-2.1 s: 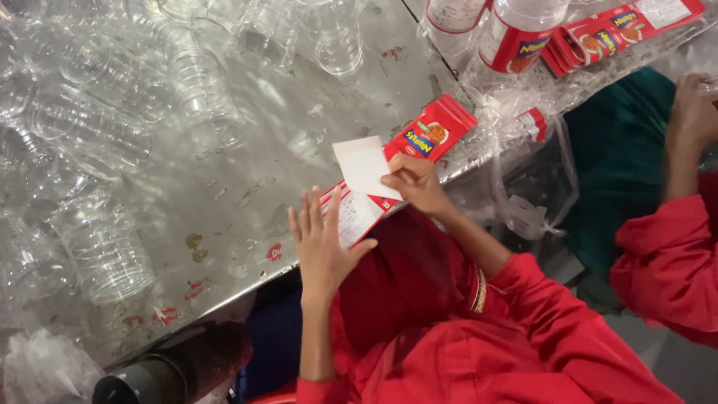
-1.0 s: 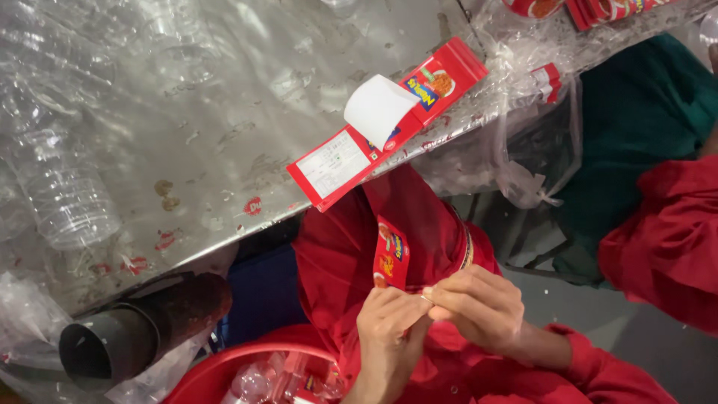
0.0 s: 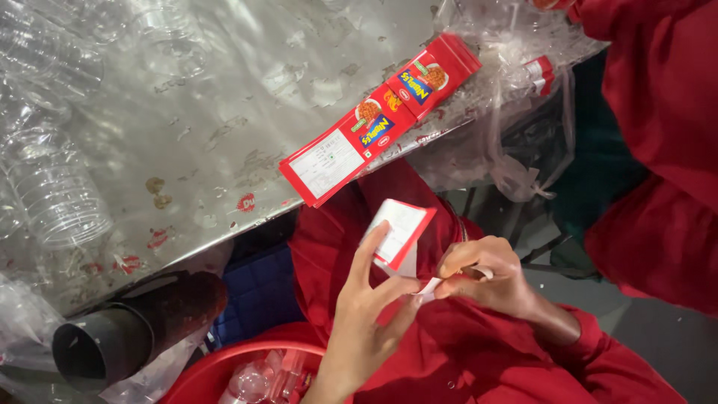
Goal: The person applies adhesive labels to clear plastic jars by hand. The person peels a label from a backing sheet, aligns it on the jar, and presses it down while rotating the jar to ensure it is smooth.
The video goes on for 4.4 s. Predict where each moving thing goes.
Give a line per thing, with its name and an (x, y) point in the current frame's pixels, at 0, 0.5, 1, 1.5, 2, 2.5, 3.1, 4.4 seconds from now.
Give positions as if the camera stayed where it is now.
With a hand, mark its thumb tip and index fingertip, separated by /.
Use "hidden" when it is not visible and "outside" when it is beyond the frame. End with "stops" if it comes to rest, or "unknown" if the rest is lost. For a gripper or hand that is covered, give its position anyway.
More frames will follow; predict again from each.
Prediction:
red Nibbles label: (402, 236) (412, 243) (409, 242) (412, 275) (419, 280) (548, 275) (565, 247) (479, 358)
clear plastic jar: (171, 34) (171, 34) (171, 34) (171, 34) (171, 34) (171, 34) (231, 141) (500, 363)
left hand: (417, 301)/(419, 282) (419, 303)/(422, 289) (415, 302)/(418, 291) (387, 316)/(406, 303) (398, 314)/(417, 298) (220, 64)/(124, 25) (222, 99)/(187, 79) (416, 376)/(425, 318)
right hand: (439, 296)/(445, 272) (431, 295)/(431, 279) (553, 195)/(519, 211) (528, 124)/(524, 116) (541, 161)/(543, 144) (598, 223)/(600, 212) (618, 215)/(609, 209) (445, 293)/(430, 256)

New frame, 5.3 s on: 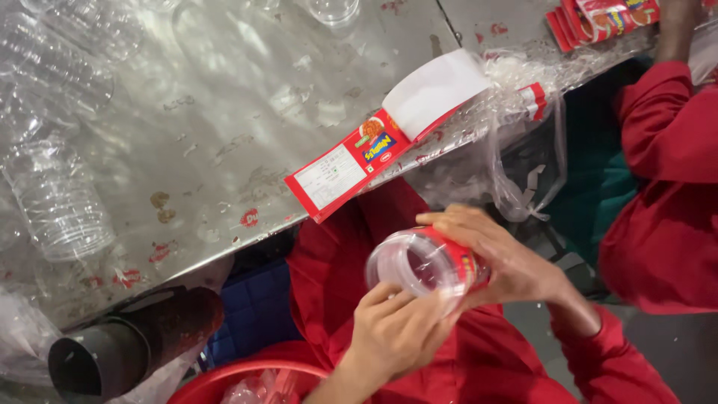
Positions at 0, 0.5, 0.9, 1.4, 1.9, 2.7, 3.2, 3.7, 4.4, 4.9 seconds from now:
red Nibbles label: (454, 256) (562, 9) (541, 22) stops
clear plastic jar: (426, 269) (563, 5) (546, 17) stops
red Nibbles label: (387, 129) (423, 98) (374, 210) (449, 290) (439, 258) (385, 253) (419, 248) (418, 254) (410, 264) (453, 274)
left hand: (447, 306)/(433, 285) (399, 84)/(402, 84) (344, 247)/(339, 255) (432, 319)/(428, 297) (442, 323)/(444, 316) (416, 312)/(368, 258) (428, 308)/(427, 300) (429, 306)/(427, 301) (406, 317)/(418, 305) (433, 292)/(444, 272)
right hand: (450, 297)/(458, 208) (536, 34)/outside (461, 269)/(479, 177) (442, 308)/(461, 266) (447, 304)/(444, 305) (445, 293)/(455, 257) (435, 301)/(443, 279) (438, 293)/(430, 286) (582, 140)/(537, 142) (488, 283)/(478, 237)

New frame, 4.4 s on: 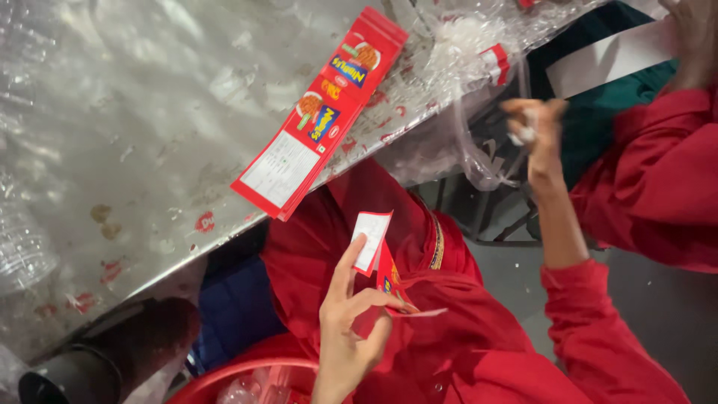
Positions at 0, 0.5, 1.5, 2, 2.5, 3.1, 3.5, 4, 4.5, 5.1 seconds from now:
red Nibbles label: (381, 264) (426, 271) (629, 201) (451, 350) (465, 352) (383, 251) (380, 261) (535, 41) outside hidden
clear plastic jar: outside outside (239, 113) (437, 326) (446, 350) (394, 236) (388, 256) (553, 19) outside hidden
red Nibbles label: (322, 112) (322, 112) (322, 112) (322, 112) (322, 112) (322, 112) (322, 112) (334, 122) (322, 131) (395, 283)
left hand: (386, 314)/(397, 301) (409, 289)/(418, 269) (228, 72)/(203, 79) (403, 336)/(407, 315) (417, 385)/(415, 356) (390, 300)/(340, 259) (383, 310)/(348, 263) (340, 196)/(308, 163) (272, 191)/(271, 187) (384, 302)/(361, 274)
right hand: (555, 106)/(510, 111) (468, 268)/(454, 222) (614, 181)/(630, 180) (458, 336)/(443, 285) (464, 305)/(443, 253) (445, 276)/(482, 239) (405, 300)/(418, 276) (498, 83)/(575, 31) (482, 73)/(547, 37) (399, 298)/(401, 287)

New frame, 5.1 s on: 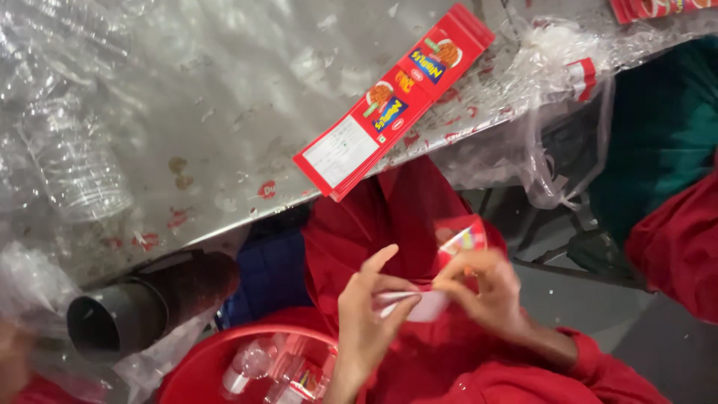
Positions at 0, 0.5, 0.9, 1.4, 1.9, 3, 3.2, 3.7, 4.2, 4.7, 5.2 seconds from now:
red Nibbles label: (440, 275) (447, 269) (463, 253) (445, 287) (436, 226) (434, 265) (472, 295) (555, 183) (541, 346) (493, 342) (437, 247)
clear plastic jar: (76, 163) (76, 163) (76, 163) (76, 163) (76, 163) (76, 163) (76, 163) (69, 166) (443, 340) (476, 341) (451, 231)
left hand: (418, 295)/(401, 263) (433, 278)/(436, 273) (465, 317)/(463, 313) (399, 351)/(401, 333) (449, 290)/(439, 277) (425, 301)/(437, 286) (457, 299)/(467, 285) (120, 179)/(85, 201) (430, 345)/(426, 329) (436, 373)/(436, 343) (420, 291)/(388, 240)
right hand: (431, 294)/(436, 284) (461, 285)/(482, 249) (460, 313)/(468, 297) (457, 256)/(449, 243) (468, 283)/(474, 266) (602, 129)/(565, 118) (505, 282)/(493, 236) (602, 173)/(604, 177) (476, 326)/(485, 293) (495, 311)/(499, 275) (455, 310)/(468, 283)

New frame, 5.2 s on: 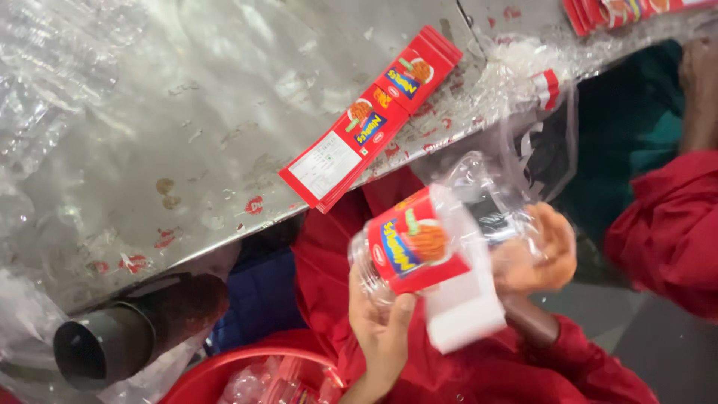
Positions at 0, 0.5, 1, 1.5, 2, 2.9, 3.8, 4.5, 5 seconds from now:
clear plastic jar: (432, 230) (410, 235) hidden hidden hidden hidden hidden hidden hidden
red Nibbles label: (370, 118) (370, 118) (370, 118) (379, 120) (376, 117) (407, 264) (395, 218) (424, 244) (435, 244)
left hand: (407, 292)/(376, 244) (411, 286)/(380, 241) (307, 347)/(280, 312) (319, 177)/(314, 160) (332, 160)/(297, 127) (429, 294)/(418, 287) (397, 301)/(402, 292) (432, 306)/(427, 291) (434, 303)/(436, 299)
right hand: (442, 310)/(453, 283) (431, 266)/(444, 255) (368, 198)/(361, 174) (369, 168)/(372, 158) (366, 164)/(364, 158) (445, 297)/(443, 263) (509, 302)/(508, 273) (444, 303)/(452, 278) (455, 264)/(443, 280)

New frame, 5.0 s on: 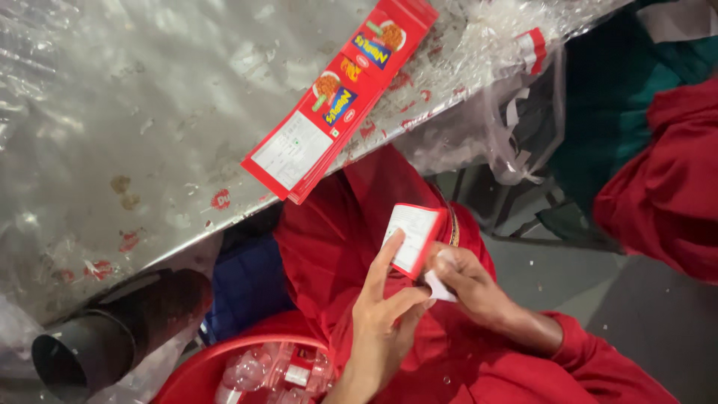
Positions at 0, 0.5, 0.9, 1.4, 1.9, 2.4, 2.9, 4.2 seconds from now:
red Nibbles label: (415, 241) (404, 256) (426, 284) (528, 218) (624, 250) (454, 350) (473, 349) (414, 241)
clear plastic jar: hidden hidden hidden outside outside (444, 332) (461, 352) (411, 244)
left hand: (422, 300)/(423, 297) (408, 292)/(410, 281) (419, 321)/(419, 313) (255, 221)/(189, 187) (103, 130)/(88, 131) (420, 333)/(412, 319) (418, 374)/(427, 342) (425, 307)/(415, 304)
right hand: (441, 256)/(430, 272) (557, 96)/(532, 92) (447, 296)/(424, 265) (506, 206)/(516, 182) (533, 196)/(561, 157) (467, 328)/(443, 272) (475, 304)/(435, 243) (436, 247)/(440, 204)

